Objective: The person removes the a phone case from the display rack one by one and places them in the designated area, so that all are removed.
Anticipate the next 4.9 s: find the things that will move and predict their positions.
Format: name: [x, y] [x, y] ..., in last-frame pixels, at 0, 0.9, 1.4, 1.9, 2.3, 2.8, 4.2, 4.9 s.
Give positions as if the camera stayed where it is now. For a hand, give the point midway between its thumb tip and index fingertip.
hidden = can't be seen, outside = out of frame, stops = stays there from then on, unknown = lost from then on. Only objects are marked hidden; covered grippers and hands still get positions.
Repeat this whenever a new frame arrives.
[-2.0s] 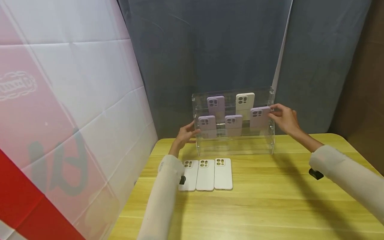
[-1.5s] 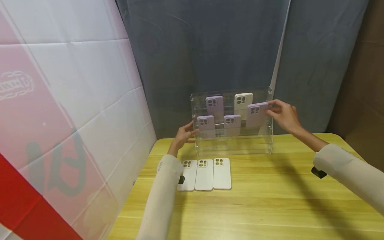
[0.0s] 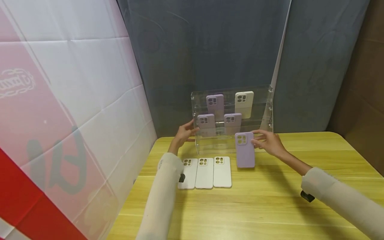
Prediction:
purple phone case: [245, 150] [240, 161] [240, 166] [240, 170] stops
right hand: [243, 137] [238, 146] [237, 151] [236, 156] [236, 157] [237, 156] [234, 125] [231, 118]

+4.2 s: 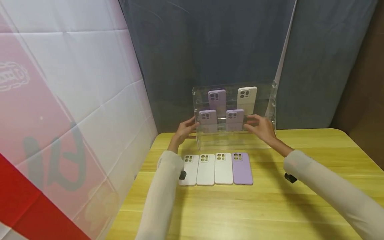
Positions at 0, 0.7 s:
right hand: [237, 121] [233, 114]

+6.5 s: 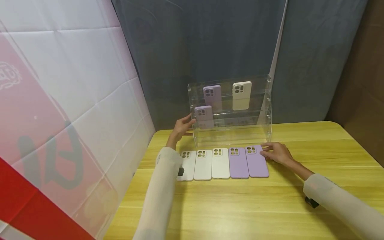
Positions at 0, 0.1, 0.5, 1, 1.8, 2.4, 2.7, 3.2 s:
right hand: [252, 148] [252, 149] [252, 148] [245, 137] [214, 118] [204, 112] [203, 111] [206, 107]

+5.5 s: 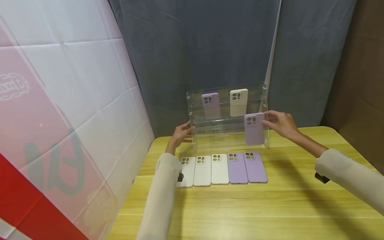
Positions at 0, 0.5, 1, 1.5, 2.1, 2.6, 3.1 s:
purple phone case: [254, 129] [265, 136] [271, 148] [274, 157] [274, 163] stops
right hand: [254, 119] [264, 126] [268, 136] [269, 142] [267, 149] stops

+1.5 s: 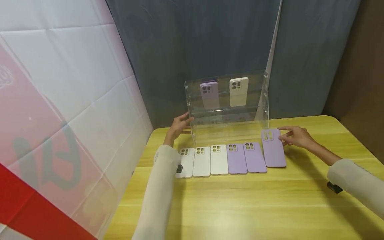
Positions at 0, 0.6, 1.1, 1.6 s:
right hand: [269, 133] [267, 140] stops

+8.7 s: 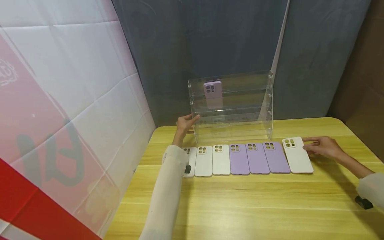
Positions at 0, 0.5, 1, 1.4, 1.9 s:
right hand: [293, 143] [291, 145] [289, 140] [278, 128] [259, 109]

